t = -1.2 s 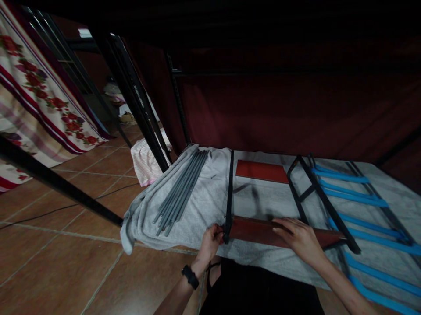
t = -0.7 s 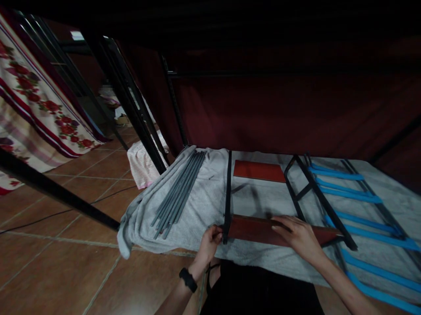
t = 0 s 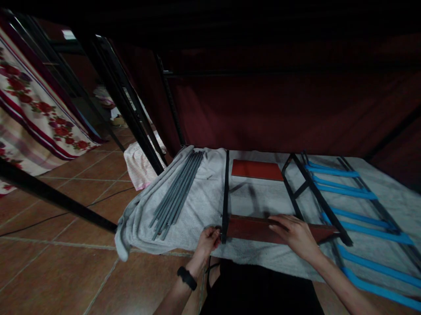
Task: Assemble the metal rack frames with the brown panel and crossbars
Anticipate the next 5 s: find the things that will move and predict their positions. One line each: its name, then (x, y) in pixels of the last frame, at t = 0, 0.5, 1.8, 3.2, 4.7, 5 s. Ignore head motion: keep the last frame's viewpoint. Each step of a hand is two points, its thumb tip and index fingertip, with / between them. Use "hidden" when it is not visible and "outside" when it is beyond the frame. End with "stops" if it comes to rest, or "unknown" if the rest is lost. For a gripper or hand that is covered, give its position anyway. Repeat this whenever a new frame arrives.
right hand: (272, 225)/(268, 220) (272, 225)/(268, 220) (272, 225)/(268, 220) (269, 229)/(264, 223) (247, 227)/(243, 224) (248, 227)/(243, 225)

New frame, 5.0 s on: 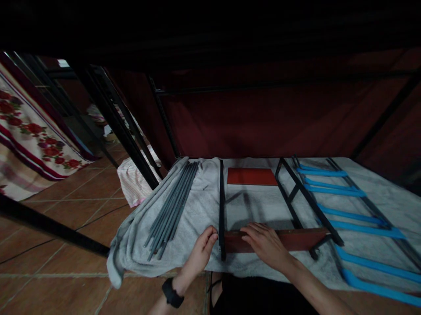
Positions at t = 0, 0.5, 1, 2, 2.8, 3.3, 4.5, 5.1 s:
black metal side frame: (298, 197) (298, 197) (298, 197) (306, 197) (311, 198) (313, 199) stops
left hand: (218, 234)/(216, 241) (218, 233)/(215, 244) (219, 235)/(217, 243) (323, 233)/(332, 229) (320, 234)/(332, 230) (320, 232)/(329, 228) (324, 234)/(337, 223) (324, 234)/(336, 223)
right hand: (245, 236)/(240, 234) (245, 236)/(240, 234) (244, 236)/(240, 234) (336, 232)/(328, 220) (337, 230)/(329, 217) (345, 233)/(331, 220) (348, 225)/(336, 230) (347, 227)/(336, 228)

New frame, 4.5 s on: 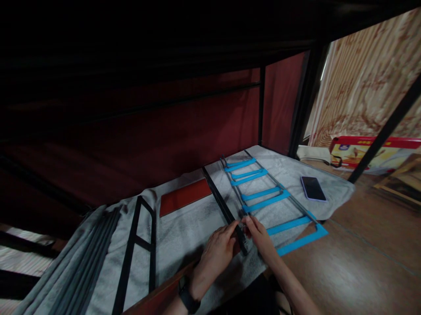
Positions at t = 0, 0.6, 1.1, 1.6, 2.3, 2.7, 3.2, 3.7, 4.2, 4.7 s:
left hand: (232, 240)/(240, 223) (233, 240)/(240, 222) (233, 240)/(234, 216) stops

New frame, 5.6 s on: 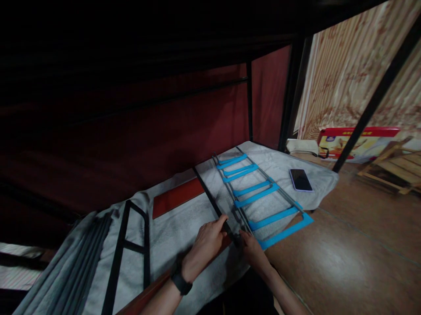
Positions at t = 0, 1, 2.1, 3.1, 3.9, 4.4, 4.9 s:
brown wooden panel: (180, 274) (176, 279) (172, 287) (173, 288) (169, 293) stops
black metal side frame: (214, 206) (214, 208) (214, 211) (216, 212) stops
left hand: (222, 234)/(229, 221) (218, 240)/(228, 228) (219, 243)/(230, 233) (222, 249)/(230, 231) stops
right hand: (244, 241)/(236, 232) (236, 237)/(234, 243) (236, 240)/(238, 250) (237, 246)/(237, 257) (237, 245)/(235, 259) (237, 247)/(238, 257) (239, 248)/(242, 261)

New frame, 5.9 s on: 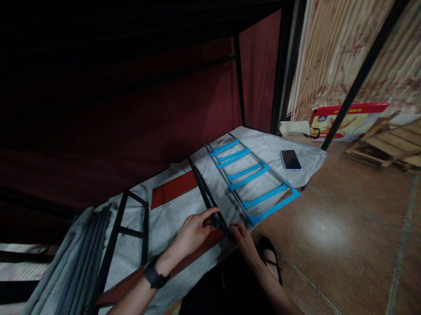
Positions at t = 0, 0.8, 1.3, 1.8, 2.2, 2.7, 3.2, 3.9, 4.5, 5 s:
left hand: (211, 226)/(221, 211) (210, 227)/(220, 212) (211, 227)/(221, 211) (213, 226)/(221, 211) (214, 226)/(222, 211) (213, 226)/(222, 211) (214, 227)/(222, 210) (213, 226)/(222, 209) (213, 223)/(222, 206) (218, 221)/(226, 203)

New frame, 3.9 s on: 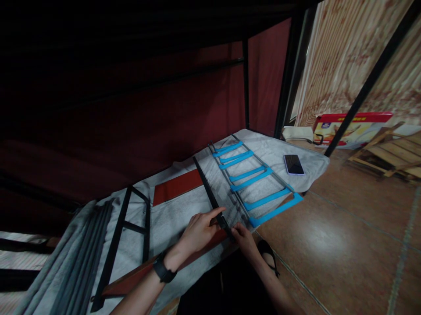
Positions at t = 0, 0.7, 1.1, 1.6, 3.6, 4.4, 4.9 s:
brown wooden panel: (170, 261) (170, 261) (174, 258) (176, 261) (190, 252) (181, 252) (180, 255)
black metal side frame: (133, 228) (133, 228) (133, 228) (133, 228) (125, 245) (131, 235) (131, 236)
black metal side frame: (212, 195) (211, 195) (211, 193) (203, 192) (214, 190) (205, 191) (204, 190)
left hand: (217, 225)/(227, 209) (217, 222)/(226, 206) (222, 220)/(230, 203) (224, 231)/(227, 208) (105, 300)/(116, 293) (124, 254)/(132, 247) (121, 256)/(132, 249)
right hand: (231, 229)/(233, 235) (232, 227)/(231, 231) (234, 232)/(233, 227) (238, 238)/(234, 228) (237, 226)/(239, 229) (221, 195)/(215, 202) (219, 196)/(214, 203)

